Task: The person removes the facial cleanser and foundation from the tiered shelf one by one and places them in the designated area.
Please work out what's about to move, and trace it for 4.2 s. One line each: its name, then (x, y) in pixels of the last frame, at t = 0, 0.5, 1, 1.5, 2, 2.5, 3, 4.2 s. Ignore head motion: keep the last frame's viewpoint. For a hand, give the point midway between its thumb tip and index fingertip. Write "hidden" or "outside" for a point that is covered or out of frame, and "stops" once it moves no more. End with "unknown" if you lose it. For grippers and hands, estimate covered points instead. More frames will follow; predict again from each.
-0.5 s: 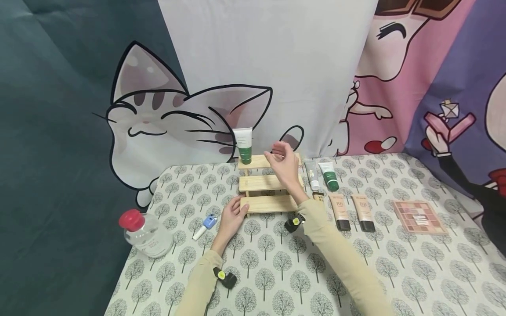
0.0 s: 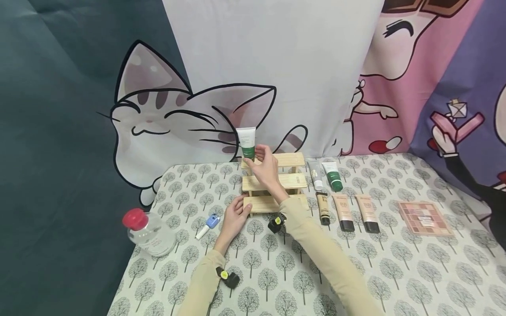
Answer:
white and green facial cleanser tube: (247, 144) (248, 144) (269, 137) (290, 136) (307, 138) (331, 139) (350, 142) (361, 162)
right hand: (250, 152) (249, 153) (266, 149) (288, 150) (308, 153) (333, 153) (351, 155) (367, 173)

